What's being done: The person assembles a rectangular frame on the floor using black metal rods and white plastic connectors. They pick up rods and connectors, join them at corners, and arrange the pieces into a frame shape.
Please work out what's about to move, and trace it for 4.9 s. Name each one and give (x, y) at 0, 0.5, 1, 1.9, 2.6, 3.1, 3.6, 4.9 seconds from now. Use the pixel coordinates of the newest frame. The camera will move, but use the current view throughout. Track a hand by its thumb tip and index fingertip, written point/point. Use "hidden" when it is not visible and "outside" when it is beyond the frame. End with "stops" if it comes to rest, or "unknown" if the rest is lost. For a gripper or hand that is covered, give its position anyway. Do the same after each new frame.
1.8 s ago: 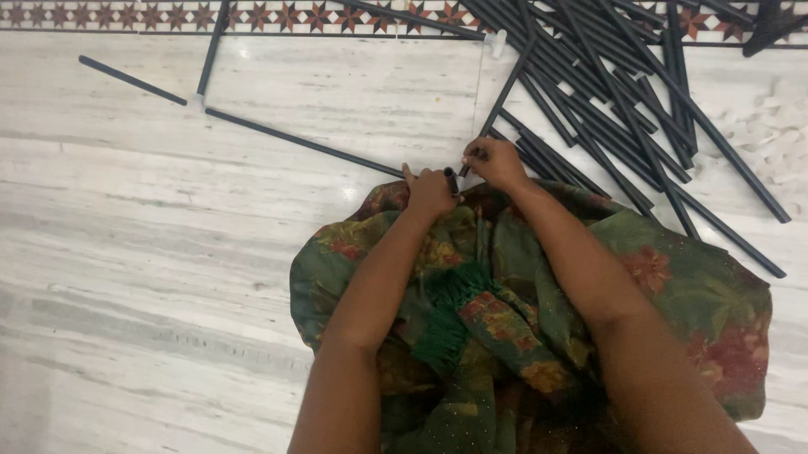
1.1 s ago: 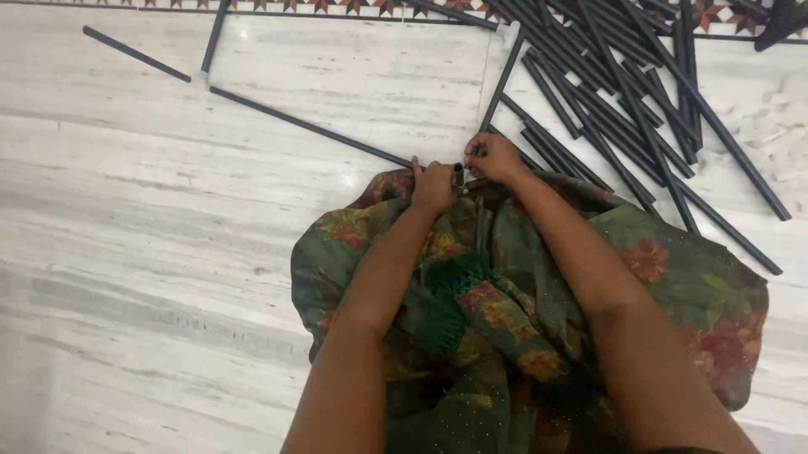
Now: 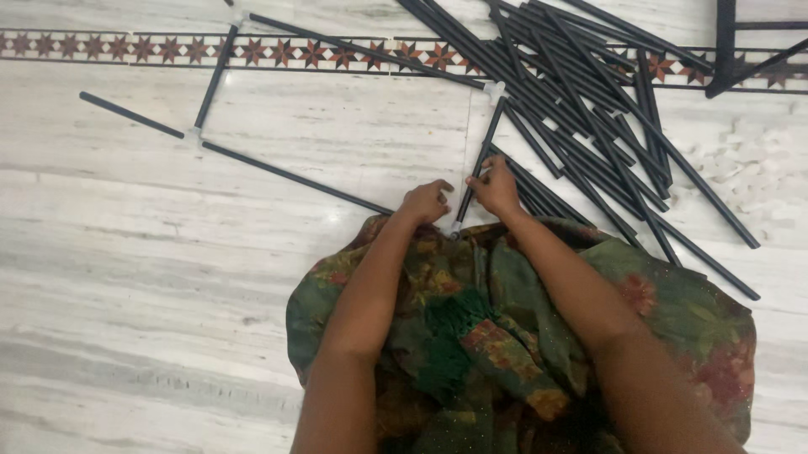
rectangular frame of black rods and white connectors: (343, 120) (344, 122) (339, 116) (341, 108) (335, 108) (328, 114) (335, 119) (318, 125)
medium black rod: (481, 159) (483, 166) (478, 159) (474, 161) (468, 157) (466, 157) (465, 161) (452, 149)
left hand: (450, 206)/(449, 188) (467, 186)/(469, 175) (470, 199)/(465, 179) (461, 196)/(460, 170) (460, 170)/(467, 168) (459, 168)/(465, 164) (460, 169)/(462, 164) (444, 207)/(417, 169)
right hand: (467, 180)/(485, 167) (505, 110)/(514, 96) (495, 96)/(504, 84) (505, 90)/(508, 84) (498, 69)/(495, 81) (492, 74)/(488, 83) (491, 91)/(499, 80) (595, 161)/(601, 148)

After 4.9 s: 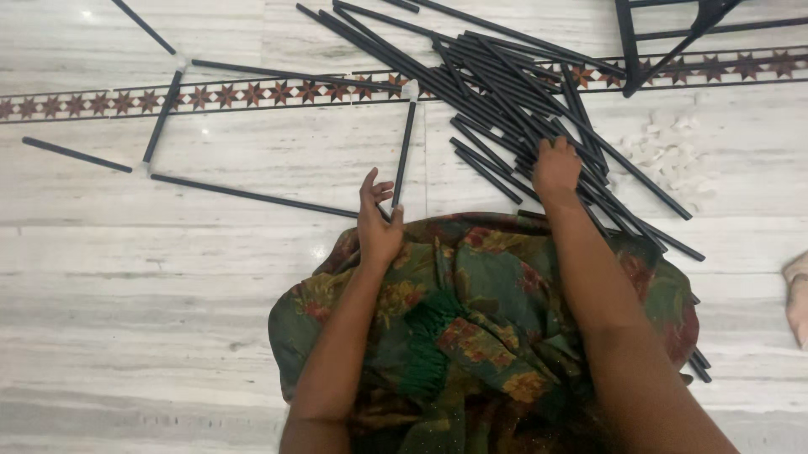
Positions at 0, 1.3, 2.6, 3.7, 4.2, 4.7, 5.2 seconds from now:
rectangular frame of black rods and white connectors: (280, 136) (232, 110) (267, 119) (318, 120) stops
medium black rod: (404, 154) (347, 143) (373, 170) (369, 214) stops
short black rod: hidden hidden (486, 146) (445, 143) (433, 146) (432, 155) (424, 151)
left hand: (401, 207)/(374, 173) (300, 163)/(296, 161) (362, 185)/(365, 177) (425, 189)/(424, 163) stops
right hand: (539, 164)/(543, 152) (508, 162)/(517, 149) (493, 166)/(502, 156) (438, 157)/(441, 146) (429, 165)/(432, 153) (427, 169)/(431, 161) (422, 150)/(430, 143)

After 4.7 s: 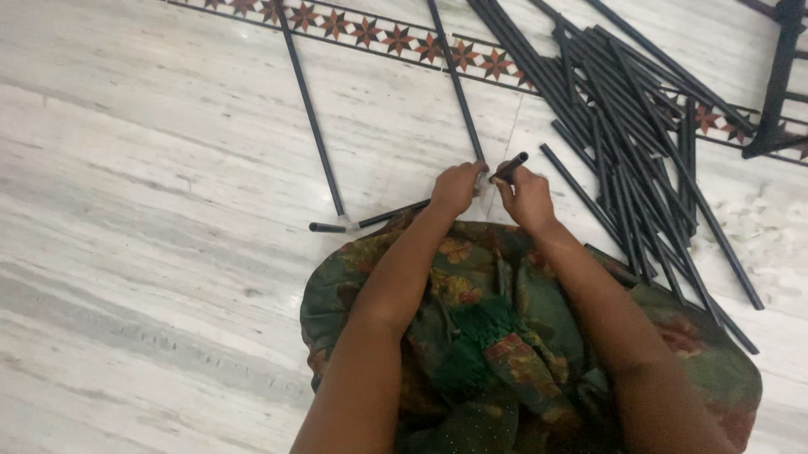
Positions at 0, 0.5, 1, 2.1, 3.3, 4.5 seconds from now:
rectangular frame of black rods and white connectors: (385, 93) (386, 91) (381, 94) (354, 48) (404, 116) (387, 102)
medium black rod: (412, 208) (413, 211) (409, 216) (438, 136) (534, 166) (526, 137)
short black rod: (509, 168) (507, 165) (501, 175) (511, 51) (592, 66) (562, 18)
short black rod: hidden hidden hidden (580, 185) (580, 185) (576, 167)
left hand: (478, 190)/(483, 170) (476, 193)/(482, 171) (474, 196)/(480, 173) (336, 146)/(334, 136) (367, 193)/(356, 158) (356, 174)/(355, 157)
right hand: (494, 179)/(500, 170) (499, 160)/(509, 154) (494, 164)/(506, 159) (420, 185)/(434, 143) (512, 236)/(515, 229) (582, 193)/(592, 180)

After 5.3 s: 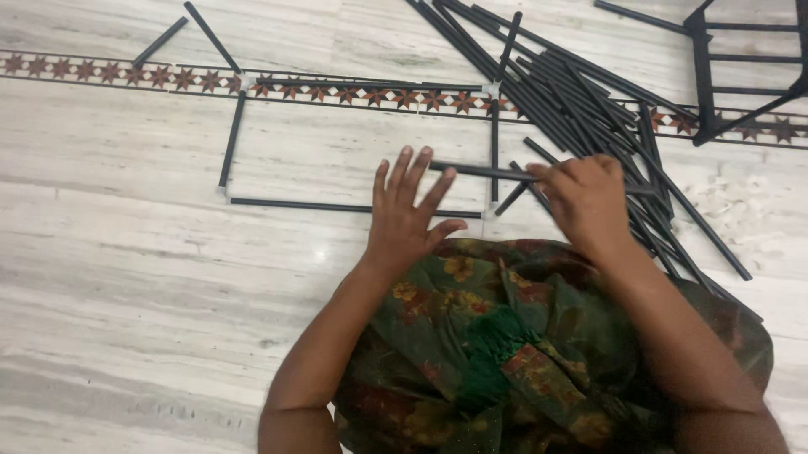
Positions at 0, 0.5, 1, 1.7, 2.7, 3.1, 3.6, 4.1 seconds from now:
rectangular frame of black rods and white connectors: (362, 145) (362, 145) (362, 145) (362, 145) (362, 145) (362, 145) (362, 145) (383, 152)
medium black rod: (495, 151) (495, 151) (495, 151) (495, 151) (495, 151) (495, 151) (495, 151) (516, 172)
short black rod: (509, 45) (509, 45) (509, 45) (509, 45) (509, 45) (509, 45) (509, 45) (543, 71)
short black rod: (530, 175) (524, 194) stops
long black rod: (688, 208) (688, 208) (687, 224) (545, 186) (129, 100) (148, 139) (165, 212) (204, 234)
short black rod: (160, 42) (160, 42) (160, 42) (160, 42) (160, 42) (172, 33) (216, 133) (235, 148)
left hand: (459, 220)/(448, 172) (448, 232)/(445, 196) (432, 218)/(423, 183) (382, 200)/(367, 156) (134, 138)/(125, 130) (142, 176)/(137, 163) (144, 266)/(150, 235) (194, 299)/(193, 261)
right hand: (535, 187)/(529, 170) (599, 172)/(603, 160) (652, 201)/(668, 192) (557, 195)/(566, 182) (532, 222)/(533, 199) (544, 229)/(551, 203) (548, 243)/(569, 226) (517, 234)/(540, 189)

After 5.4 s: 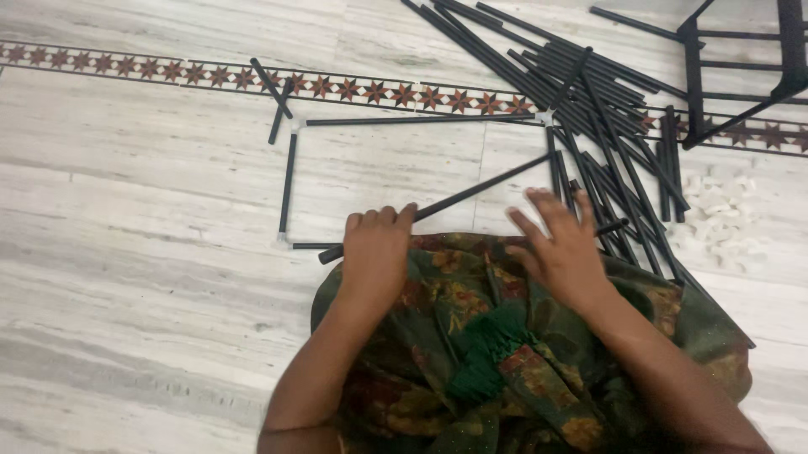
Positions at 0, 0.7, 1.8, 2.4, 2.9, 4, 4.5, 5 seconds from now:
rectangular frame of black rods and white connectors: (423, 183) (425, 174) (407, 167) (417, 148) stops
long black rod: (439, 206) (675, 125) hidden hidden hidden hidden hidden hidden
bunch of black rods: (581, 101) (581, 101) (581, 101) (595, 85) (587, 87) (576, 67) (557, 73) (539, 71)
left hand: (398, 237)/(413, 201) (302, 233)/(263, 224) (292, 216)/(237, 210) (513, 204)/(485, 164) (496, 214)/(476, 172) (495, 216)/(481, 176) stops
right hand: (513, 251)/(512, 210) (669, 185)/(690, 180) (614, 215)/(653, 158) (575, 206)/(610, 149) (604, 202)/(624, 163) (595, 99)/(637, 51) (557, 123)/(590, 66) (551, 121)/(566, 80)

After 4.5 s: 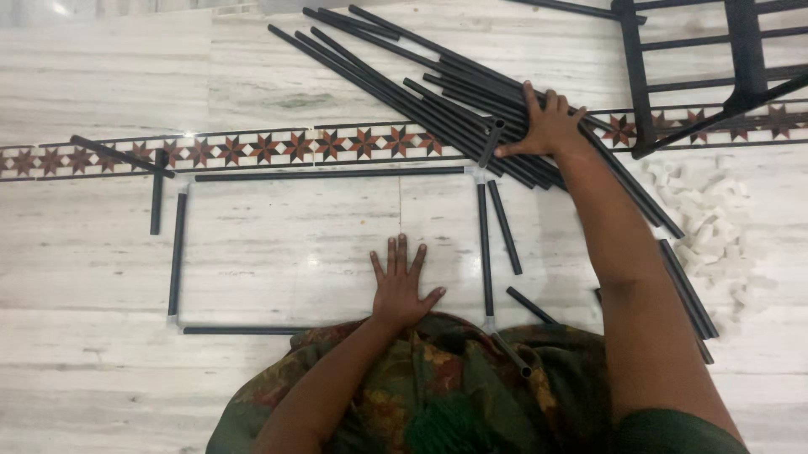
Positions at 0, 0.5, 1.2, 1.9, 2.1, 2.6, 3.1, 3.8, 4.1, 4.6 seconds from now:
bunch of black rods: (486, 107) (463, 111) (459, 115) (453, 121) (469, 106) (666, 256) (664, 308) (648, 292) stops
pair of black rods: (638, 195) (638, 195) (638, 195) (638, 195) (638, 195) (638, 195) (638, 195) (613, 166) (723, 213) (679, 285)
right hand: (498, 159)/(527, 84) (492, 158)/(503, 104) (481, 154)/(498, 126) (485, 152)/(485, 128) (480, 140)/(494, 114) (664, 282)/(685, 243) (684, 348)/(688, 318) (621, 180)/(628, 167) (720, 254)/(734, 241) (539, 244)/(553, 188)

